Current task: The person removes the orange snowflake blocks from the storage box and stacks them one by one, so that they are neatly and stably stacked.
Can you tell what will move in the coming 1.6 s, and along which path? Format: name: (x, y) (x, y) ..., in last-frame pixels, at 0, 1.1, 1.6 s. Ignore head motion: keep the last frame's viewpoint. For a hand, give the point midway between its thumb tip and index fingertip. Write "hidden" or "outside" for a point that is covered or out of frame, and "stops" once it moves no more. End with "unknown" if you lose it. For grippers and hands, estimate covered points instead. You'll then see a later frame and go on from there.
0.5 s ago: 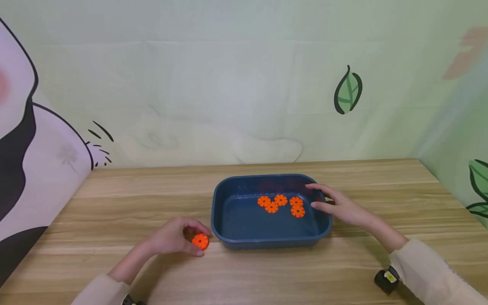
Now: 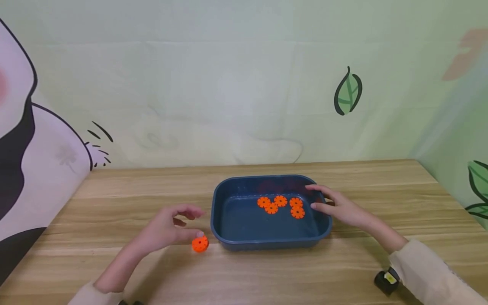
left hand: (206, 218) (262, 196) (265, 200)

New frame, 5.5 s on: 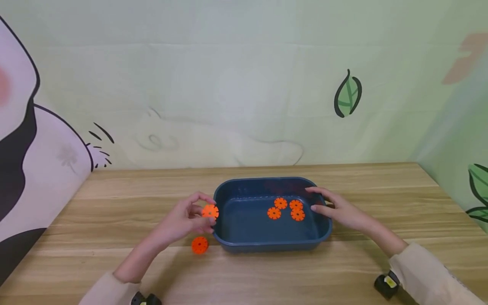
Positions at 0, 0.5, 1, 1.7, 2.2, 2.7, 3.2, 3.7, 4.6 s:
orange snowflake block: (210, 213) (192, 219) (194, 234) (199, 241) stops
left hand: (215, 207) (200, 214) (201, 231) (206, 238) (206, 234) (216, 205) (253, 198) (276, 203) (275, 216)

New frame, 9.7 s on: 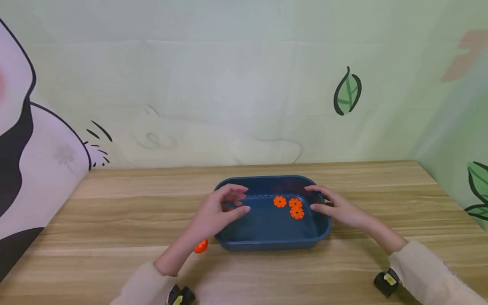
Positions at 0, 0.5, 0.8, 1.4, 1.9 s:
left hand: (246, 196) (279, 194) (290, 196) (297, 210) (293, 215)

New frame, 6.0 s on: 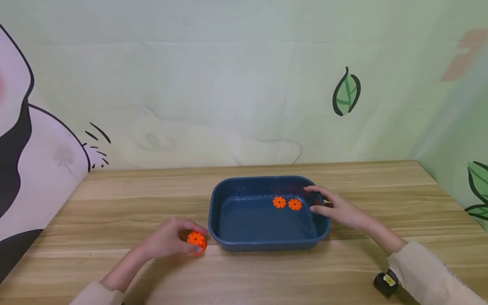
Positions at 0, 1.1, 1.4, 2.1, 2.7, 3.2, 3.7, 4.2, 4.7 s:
orange snowflake block: (280, 202) (280, 202) (280, 202) (280, 202) (280, 202) (280, 202) (280, 215) (279, 223) (259, 214)
left hand: (205, 236) (203, 224) (204, 210) (248, 194) (276, 194) (281, 202) (278, 209) (275, 222) (264, 213)

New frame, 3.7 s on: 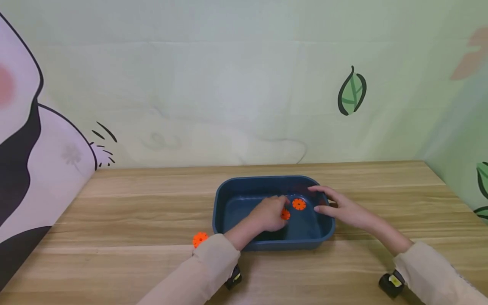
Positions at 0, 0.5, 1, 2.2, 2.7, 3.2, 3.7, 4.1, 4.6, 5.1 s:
orange snowflake block: (284, 214) (283, 222) (263, 213) (195, 218) (196, 231) (200, 237) (201, 240) stops
left hand: (282, 208) (279, 222) (268, 212) (207, 214) (206, 225) (209, 234) (210, 237) (211, 238) (208, 228) (220, 207)

